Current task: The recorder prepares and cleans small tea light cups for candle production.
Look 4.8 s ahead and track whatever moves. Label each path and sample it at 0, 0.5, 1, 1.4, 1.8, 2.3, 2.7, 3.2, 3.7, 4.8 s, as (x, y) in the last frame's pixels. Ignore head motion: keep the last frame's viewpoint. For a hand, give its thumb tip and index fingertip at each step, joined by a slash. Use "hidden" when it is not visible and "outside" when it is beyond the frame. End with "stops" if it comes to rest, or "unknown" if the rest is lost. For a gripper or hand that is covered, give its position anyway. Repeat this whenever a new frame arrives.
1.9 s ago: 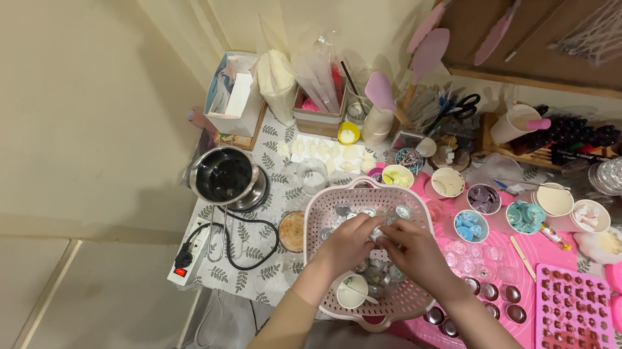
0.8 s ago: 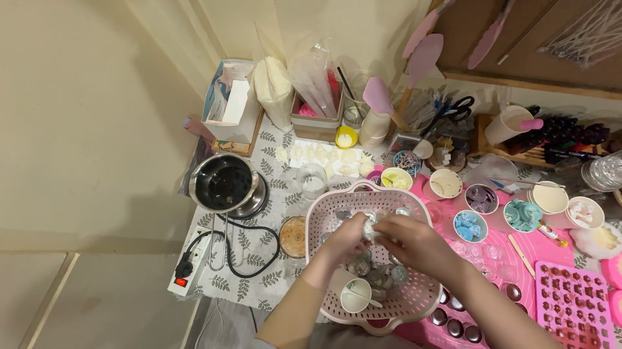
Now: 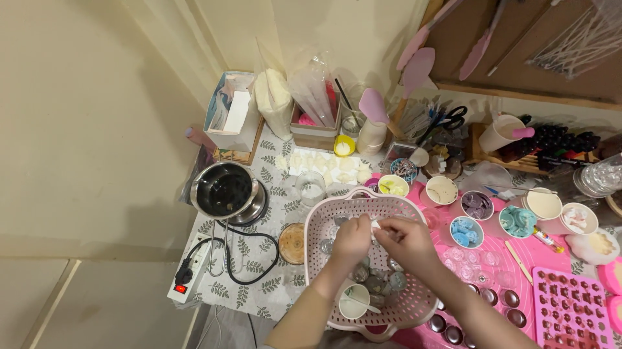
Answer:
crumpled white tissue: (375, 226) (372, 240) (382, 227) (374, 236) (385, 225) (376, 237) (378, 221) (364, 238) (365, 241) (381, 227)
left hand: (367, 230)/(366, 221) (372, 225)/(368, 248) (373, 219)/(375, 235) (369, 219)/(373, 246) (378, 229)/(374, 226) (379, 218)/(376, 248) (372, 220)/(371, 223) (364, 223)/(364, 249) (364, 226)/(366, 251) (373, 217)/(375, 235)
right hand: (376, 233)/(379, 227) (376, 249)/(381, 243) (383, 235)/(380, 242) (383, 245)/(377, 231) (388, 235)/(387, 242) (389, 245)/(379, 233) (382, 224)/(383, 230) (377, 252)/(367, 235) (370, 245)/(370, 239) (382, 235)/(379, 244)

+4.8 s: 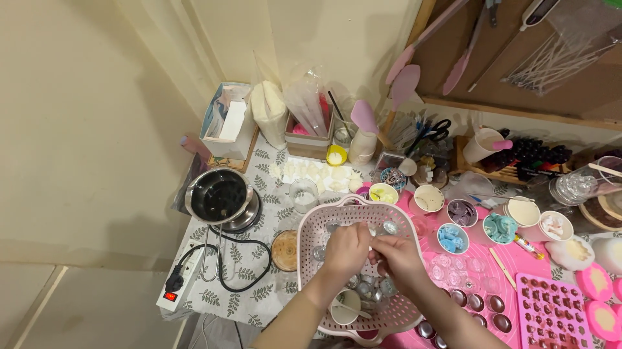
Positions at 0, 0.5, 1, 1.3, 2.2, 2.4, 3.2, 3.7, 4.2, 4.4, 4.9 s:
right hand: (373, 240)/(371, 250) (369, 242)/(372, 233) (376, 242)/(381, 228) (375, 246)/(376, 234) (370, 242)/(365, 233) (369, 250)/(364, 239) (372, 248)/(368, 232) (371, 249)/(375, 243) (372, 246)/(370, 233) stops

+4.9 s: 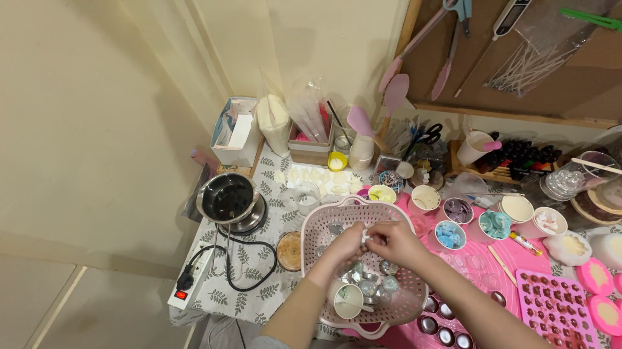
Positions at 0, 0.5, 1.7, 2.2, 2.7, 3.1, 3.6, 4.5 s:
crumpled white tissue: (365, 236) (370, 239) hidden (375, 242) (373, 235) (389, 217) (381, 231) (476, 246)
clear plastic tea light cup: hidden hidden hidden hidden hidden (363, 236) (367, 241) (443, 262)
left hand: (360, 224)/(367, 247) (361, 223)/(363, 239) (367, 228)/(365, 237) (369, 228)/(370, 232) (362, 224)/(366, 241) (353, 224)/(366, 238) (369, 235)/(368, 229) (451, 273)/(445, 246)
right hand: (369, 243)/(369, 237) (371, 232)/(371, 240) (373, 233)/(373, 243) (378, 235)/(381, 244) (379, 232)/(381, 240) (401, 220)/(400, 226) (396, 234)/(391, 238) (497, 253)/(483, 252)

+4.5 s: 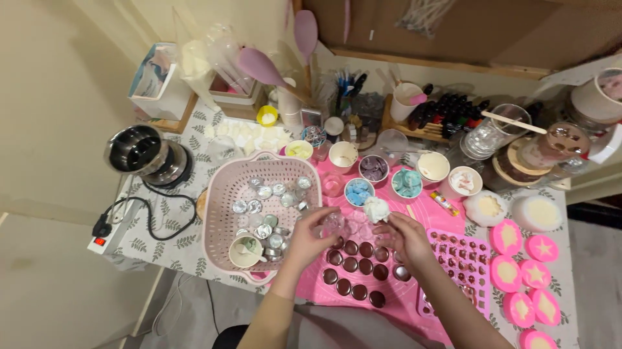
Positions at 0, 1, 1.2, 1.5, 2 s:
crumpled white tissue: (376, 209) (443, 231) (440, 230) (430, 230) (351, 227)
clear plastic tea light cup: (332, 225) (381, 226) (390, 226) (402, 227) (398, 224)
left hand: (337, 236)/(337, 210) (401, 233)/(402, 214) (402, 236)/(400, 217) (405, 237)/(401, 212) (347, 228)/(347, 222)
right hand: (393, 217)/(383, 215) (459, 244)/(449, 245) (456, 242)/(445, 243) (445, 243)/(437, 242) (362, 233)/(358, 234)

